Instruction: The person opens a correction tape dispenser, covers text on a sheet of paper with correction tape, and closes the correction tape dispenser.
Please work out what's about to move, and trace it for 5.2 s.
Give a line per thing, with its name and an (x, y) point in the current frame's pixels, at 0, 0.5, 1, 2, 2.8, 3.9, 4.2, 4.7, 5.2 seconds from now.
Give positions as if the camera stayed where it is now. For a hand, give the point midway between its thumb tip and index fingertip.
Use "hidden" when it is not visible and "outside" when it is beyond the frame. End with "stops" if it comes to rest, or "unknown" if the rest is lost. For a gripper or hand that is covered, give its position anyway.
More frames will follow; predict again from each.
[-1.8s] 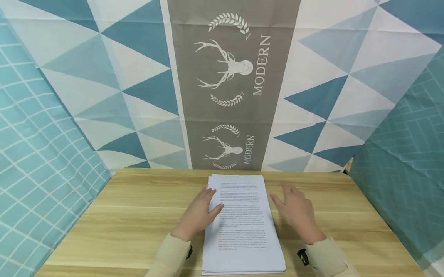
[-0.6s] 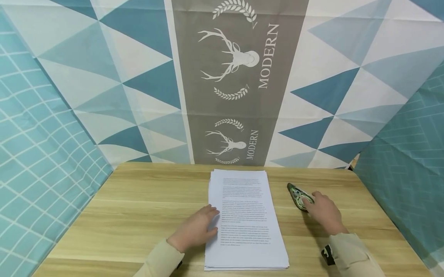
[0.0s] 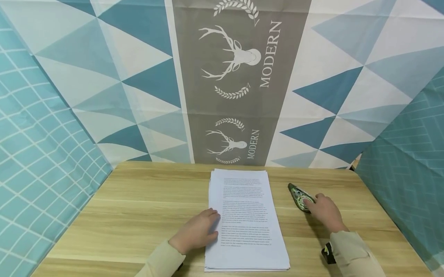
green and gray correction tape dispenser: (303, 199) (302, 197) (301, 197) (301, 193) (276, 201) (251, 215) stops
small dark gray dispenser cap: (291, 186) (292, 186) (290, 185) (285, 183) (256, 196) (230, 215) (228, 216) stops
left hand: (213, 226) (213, 227) (214, 227) (215, 227) (220, 213) (230, 218) (229, 219) (227, 219) (225, 218)
right hand: (310, 200) (308, 202) (308, 199) (304, 191) (273, 199) (246, 213) stops

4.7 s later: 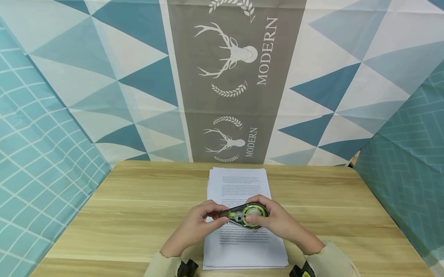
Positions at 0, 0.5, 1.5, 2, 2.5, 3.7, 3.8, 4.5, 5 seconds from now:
green and gray correction tape dispenser: (248, 215) (249, 215) (259, 209) (261, 209) (262, 210) (263, 211) (265, 212) stops
small dark gray dispenser cap: (224, 215) (223, 214) (216, 211) (196, 209) (170, 209) (164, 216) stops
left hand: (225, 218) (223, 217) (215, 214) (195, 212) (168, 211) (159, 219) (159, 219) (157, 216) (177, 209)
right hand: (242, 214) (244, 214) (254, 207) (258, 207) (259, 208) (260, 208) stops

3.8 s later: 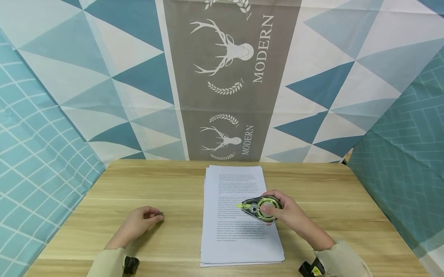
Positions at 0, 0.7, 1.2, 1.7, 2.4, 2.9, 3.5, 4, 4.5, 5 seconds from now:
green and gray correction tape dispenser: (262, 209) (262, 208) (264, 208) (264, 209) (264, 211) (261, 211) (261, 212) (257, 212) (249, 212) (244, 213)
left hand: (156, 218) (153, 215) (174, 208) (206, 218) (219, 229) stops
right hand: (257, 205) (258, 205) (260, 206) (261, 206) (260, 208) (258, 208) (256, 209) (251, 211) (243, 215) (239, 217)

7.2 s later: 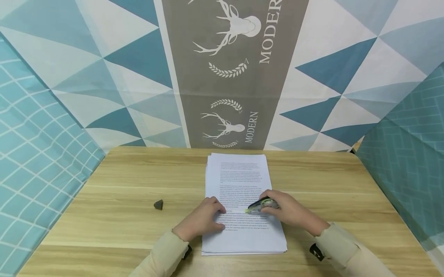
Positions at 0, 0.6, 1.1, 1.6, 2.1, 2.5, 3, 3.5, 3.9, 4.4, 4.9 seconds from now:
green and gray correction tape dispenser: (262, 205) (269, 195) (268, 192) (267, 190) (263, 184) (252, 181) (245, 181) (243, 179) (248, 179) (255, 180) (260, 179)
left hand: (220, 223) (218, 214) (218, 199) stops
right hand: (257, 209) (263, 198) (262, 195) (261, 192) (257, 186) (246, 182) (239, 183) (238, 183) (243, 183) (250, 183) (256, 182)

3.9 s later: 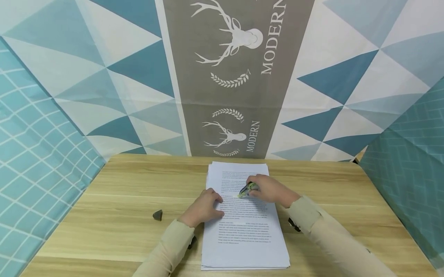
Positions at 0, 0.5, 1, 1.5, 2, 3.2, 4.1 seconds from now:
green and gray correction tape dispenser: (249, 189) (256, 189) (262, 189) (266, 197) (271, 203) (277, 208) (279, 211)
left hand: (218, 211) (218, 211) (218, 211) (218, 211) (216, 210) (161, 209) (154, 217)
right hand: (245, 192) (252, 193) (257, 191) (261, 196) (265, 198) (271, 205) (273, 206)

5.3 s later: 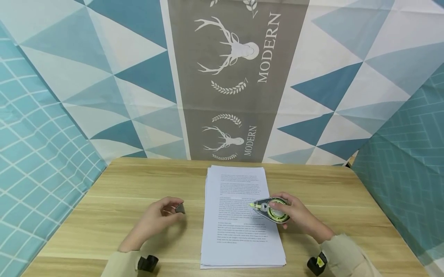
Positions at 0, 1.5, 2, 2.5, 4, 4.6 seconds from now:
green and gray correction tape dispenser: (272, 209) (266, 216) (260, 216) (255, 217) (250, 217) (249, 217)
small dark gray dispenser cap: (180, 209) (207, 214) (213, 215) (220, 218) (228, 218) (228, 216)
left hand: (178, 210) (205, 217) (212, 218) (219, 220) (226, 220) (228, 220)
right hand: (267, 204) (260, 206) (255, 207) (250, 209) (245, 209) (244, 208)

